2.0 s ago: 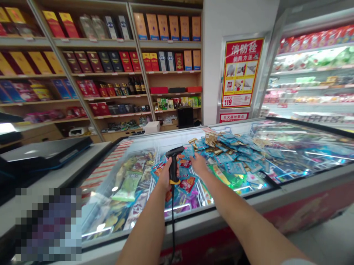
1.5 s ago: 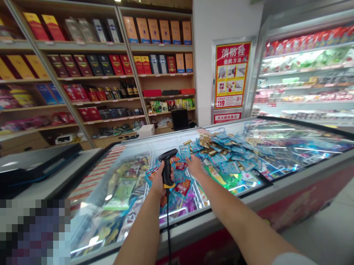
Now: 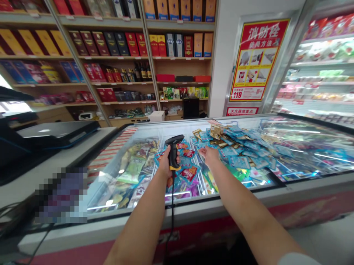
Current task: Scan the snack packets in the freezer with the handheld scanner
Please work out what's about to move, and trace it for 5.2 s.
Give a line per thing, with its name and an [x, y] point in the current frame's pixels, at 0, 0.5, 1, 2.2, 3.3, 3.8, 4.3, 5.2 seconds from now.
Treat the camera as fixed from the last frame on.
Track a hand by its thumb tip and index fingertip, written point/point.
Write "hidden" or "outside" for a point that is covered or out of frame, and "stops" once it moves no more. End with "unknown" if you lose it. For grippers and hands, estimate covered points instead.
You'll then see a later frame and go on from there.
blue and red snack packet: hidden hidden [187, 156] [193, 149] [192, 143] [191, 146] [192, 144] [195, 147]
right hand: [205, 145]/[208, 146] [186, 156]/[187, 155] [182, 164]/[181, 163] [189, 152]/[193, 147] [194, 143]/[192, 140] [195, 149]/[195, 142] [196, 145]/[195, 143] [198, 146]/[199, 147]

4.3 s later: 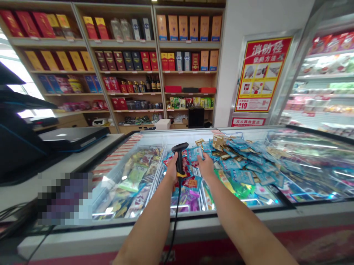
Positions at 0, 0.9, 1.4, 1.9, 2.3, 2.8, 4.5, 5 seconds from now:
black and yellow handheld barcode scanner: [180, 158] [172, 164] [180, 168] [179, 167] [180, 169] [181, 168] [178, 169] [177, 168]
blue and red snack packet: [194, 154] [197, 157] [198, 159] [198, 157] [197, 159] [197, 159] hidden [213, 157]
left hand: [177, 153]/[183, 160] [169, 158]/[176, 163] [179, 161]/[184, 171] [179, 163]/[184, 172] [180, 164]/[185, 173] [181, 164]/[185, 173] [177, 162]/[183, 172] [176, 162]/[182, 172]
right hand: [198, 156]/[197, 154] [200, 157]/[201, 157] [206, 155]/[204, 156] [201, 161]/[204, 165] stops

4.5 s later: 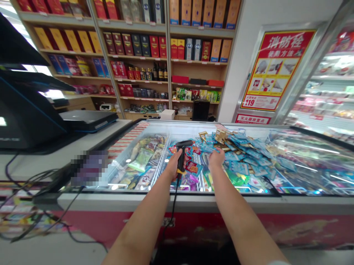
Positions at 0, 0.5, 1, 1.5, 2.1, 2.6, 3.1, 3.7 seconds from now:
blue and red snack packet: hidden hidden hidden hidden [193, 155] [194, 153] [197, 150] [199, 146]

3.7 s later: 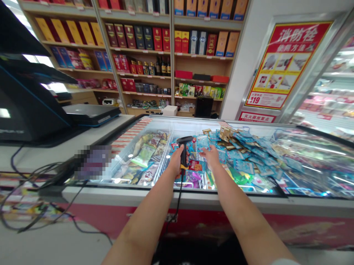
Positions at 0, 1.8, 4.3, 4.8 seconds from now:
blue and red snack packet: [202, 144] [212, 147] [215, 147] [215, 147]
right hand: [203, 147]/[207, 143] [216, 152]/[215, 147] unknown

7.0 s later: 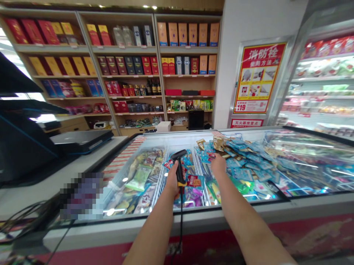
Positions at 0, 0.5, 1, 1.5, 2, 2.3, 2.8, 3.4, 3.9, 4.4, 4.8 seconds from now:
blue and red snack packet: [194, 181] [194, 181] [193, 177] [199, 158] [199, 156] [199, 155] [198, 158] [197, 155] [197, 155] [209, 151] [208, 155]
right hand: [216, 159]/[213, 154] [210, 160]/[208, 154] [195, 187]/[189, 177] [202, 156]/[200, 153] unknown

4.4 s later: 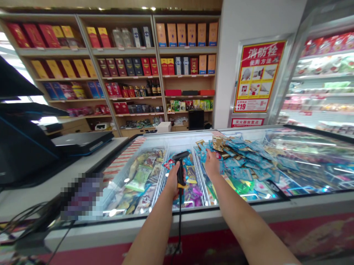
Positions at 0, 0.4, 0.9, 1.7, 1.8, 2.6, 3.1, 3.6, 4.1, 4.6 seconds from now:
black and yellow handheld barcode scanner: [180, 167] [180, 168] [179, 167] [173, 165] [173, 165] [170, 165] [173, 166] [177, 168] stops
blue and red snack packet: hidden hidden hidden [183, 179] [184, 178] [183, 174] [190, 165] [189, 164] [197, 155] [194, 157]
left hand: [179, 162]/[184, 168] [180, 162]/[184, 167] [178, 161]/[184, 169] [170, 161]/[177, 163] [170, 161]/[176, 163] [167, 161]/[174, 162] [171, 161]/[178, 162] [176, 161]/[182, 166] stops
right hand: [207, 154]/[205, 148] [211, 160]/[208, 152] [210, 161]/[209, 155] [180, 193]/[175, 176] [180, 188]/[177, 173] [183, 186]/[181, 168] [198, 167]/[192, 163] [192, 162]/[193, 157] [198, 159]/[198, 152] [197, 158]/[198, 156]

